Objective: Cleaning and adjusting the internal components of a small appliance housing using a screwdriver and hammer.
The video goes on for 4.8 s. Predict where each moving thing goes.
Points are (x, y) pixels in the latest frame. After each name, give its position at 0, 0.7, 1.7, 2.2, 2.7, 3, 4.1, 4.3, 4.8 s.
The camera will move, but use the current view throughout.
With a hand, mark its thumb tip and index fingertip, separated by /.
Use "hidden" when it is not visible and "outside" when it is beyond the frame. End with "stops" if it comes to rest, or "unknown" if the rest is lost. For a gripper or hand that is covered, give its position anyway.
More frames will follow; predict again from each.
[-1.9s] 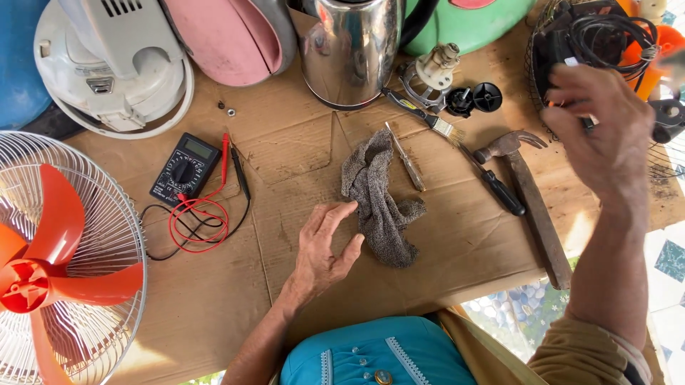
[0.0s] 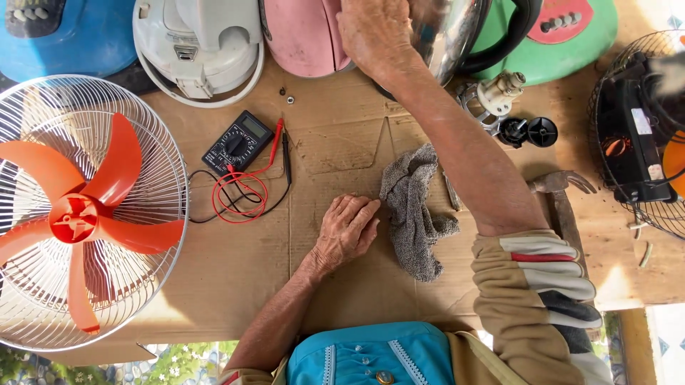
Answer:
stainless steel kettle: (444, 37) (437, 42) (412, 44) stops
small black screw knob: (513, 130) (513, 130) (513, 130) (513, 130) (513, 130) (513, 130) hidden hidden (535, 150)
left hand: (376, 217)/(378, 202) (379, 212)/(381, 197) (382, 218)/(383, 196) (398, 235)/(403, 209) (398, 233)/(399, 214) (389, 231)/(388, 216) (355, 247)/(354, 235) (363, 248)/(364, 234) (383, 249)/(386, 228)
right hand: (353, 13)/outside (337, 53)/outside unknown

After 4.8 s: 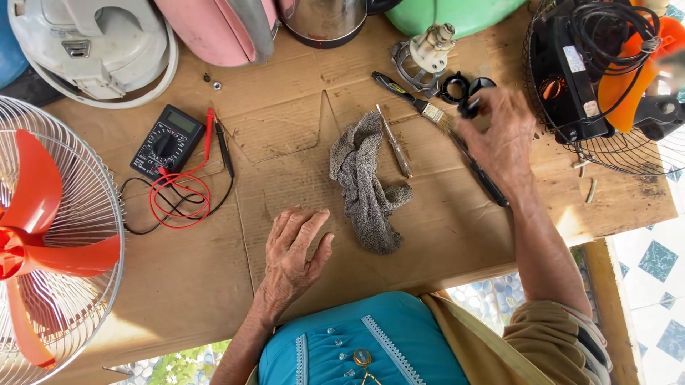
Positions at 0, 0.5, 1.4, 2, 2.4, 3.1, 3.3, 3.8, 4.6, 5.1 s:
small black screw knob: (469, 108) (360, 194) (333, 112) (324, 118) stops
round black plastic cap: (483, 87) (483, 87) (363, 176) (313, 158) (315, 158) (311, 159) (308, 158) (290, 161) (269, 169) (272, 181)
small paintbrush: (417, 103) (417, 103) (417, 103) (417, 103) (389, 88) (353, 157) (355, 152) (364, 132) (312, 196) (313, 171)
left hand: (331, 233)/(330, 211) (362, 201)/(354, 176) (342, 122)/(331, 96) (312, 157)/(319, 138) (307, 174)/(314, 139) (302, 175)/(304, 145) (304, 174)/(303, 143) (287, 169)/(291, 142) (255, 158)/(279, 147) (256, 171)/(297, 141)
right hand: (452, 121)/(467, 106) (362, 202)/(352, 179) (356, 190)/(356, 150) (397, 127)/(394, 110) (405, 78)/(401, 82) (355, 151)/(357, 142) (358, 144)/(358, 139) (369, 129)/(371, 124) (325, 223)/(318, 226) (322, 182)/(323, 187)

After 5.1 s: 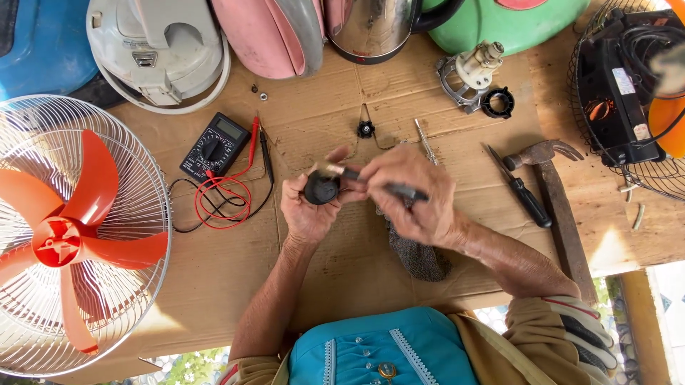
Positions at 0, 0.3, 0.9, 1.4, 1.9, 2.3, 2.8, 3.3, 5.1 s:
round black plastic cap: (320, 187) (312, 184) (317, 181) (320, 183) (322, 185) (326, 191) (327, 187) (351, 193) (497, 105)
small paintbrush: (366, 180) (370, 181) (377, 174) (382, 160) (388, 166) (381, 182) (426, 121) (407, 126) (407, 126)
left hand: (301, 177)/(340, 149) (291, 163)/(326, 145) (293, 160)/(330, 157) (295, 159)/(334, 159) (310, 159)/(342, 157) (308, 162)/(348, 160) (315, 162)/(346, 160) (330, 161)/(369, 153) (339, 201)/(338, 188)
right hand: (373, 191)/(373, 195) (367, 182)/(371, 177) (376, 176)/(378, 176) (379, 162)/(381, 162) (380, 172)/(384, 171) (388, 172)/(387, 181) (432, 136)/(412, 131) (356, 214)/(347, 180) unknown

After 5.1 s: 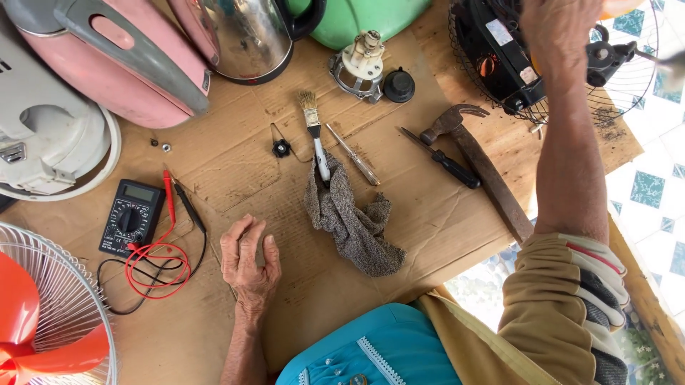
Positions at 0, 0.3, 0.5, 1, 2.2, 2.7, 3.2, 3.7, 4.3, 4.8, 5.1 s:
grey cleaning cloth: (349, 218) (349, 218) (349, 218) (349, 218) (349, 218) (349, 218) (349, 218) (349, 218) (349, 218) (336, 242) (299, 255)
black plastic fan neck housing: hidden hidden hidden hidden outside outside (453, 21) (253, 183) (217, 230) (224, 216) (235, 222)
coiled black power cord: hidden hidden (556, 3) (585, 9) (472, 23) stops
loose orange fan blade: (614, 7) (614, 7) (614, 7) (614, 7) (614, 7) (571, 33) (473, 90) stops
left hand: (265, 236)/(262, 223) (263, 233)/(261, 222) (262, 231)/(261, 222) (263, 230)/(261, 221) (257, 229)/(252, 219) (253, 231)/(249, 221) (256, 239)/(251, 227) (258, 253)/(222, 225) (225, 242)/(221, 223) (237, 233)/(221, 209) (251, 234)/(230, 213)

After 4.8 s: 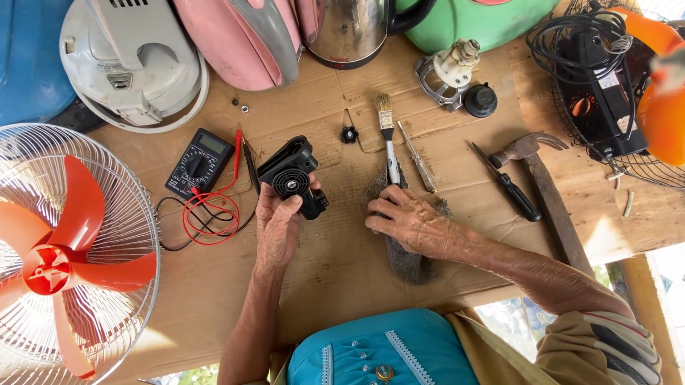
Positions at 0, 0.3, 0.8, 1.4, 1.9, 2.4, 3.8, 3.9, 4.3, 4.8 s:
grey cleaning cloth: (404, 225) (384, 222) (321, 207) (413, 226) (423, 252) stops
slim clear-handled screwdriver: (417, 158) (417, 158) (417, 158) (417, 158) (408, 139) (436, 139) (342, 142) (343, 142) (344, 145) (332, 172)
black plastic fan neck housing: (291, 179) (300, 186) (284, 204) (283, 182) (282, 172) (286, 170) (281, 155) (283, 155) (276, 155) (276, 170)
left hand: (299, 197)/(290, 172) (312, 201)/(297, 177) (272, 215)/(285, 185) (281, 191)/(282, 179) (278, 186)/(283, 174) (287, 185)/(272, 151) (286, 179)/(239, 163) (288, 176)/(242, 162) (295, 179)/(258, 149) (283, 187)/(273, 161)
right hand: (379, 233)/(363, 223) (368, 204)/(364, 172) (303, 204)/(293, 175) (378, 222)/(373, 200) (379, 167)/(401, 153) (438, 153)/(453, 147) (342, 151)/(335, 142) (345, 149)/(338, 142) (347, 145)/(336, 135) (329, 180)/(347, 182)

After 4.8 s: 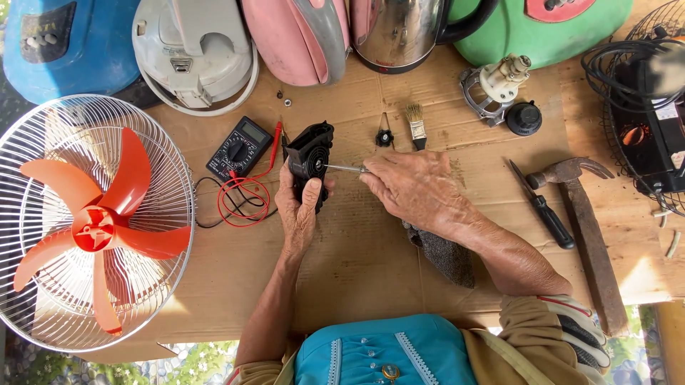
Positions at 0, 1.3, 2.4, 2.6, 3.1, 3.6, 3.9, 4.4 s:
slim clear-handled screwdriver: (364, 169) (359, 166) (355, 173) (353, 174) stops
left hand: (314, 178)/(307, 153) (310, 180)/(289, 162) (306, 183)/(288, 165) stops
right hand: (360, 176)/(377, 180) (357, 163)/(377, 165) (349, 170)/(362, 170) (342, 181)/(358, 174) (346, 178)/(362, 175) (349, 174)/(350, 169) (349, 171)/(361, 171) (348, 173)/(359, 169)

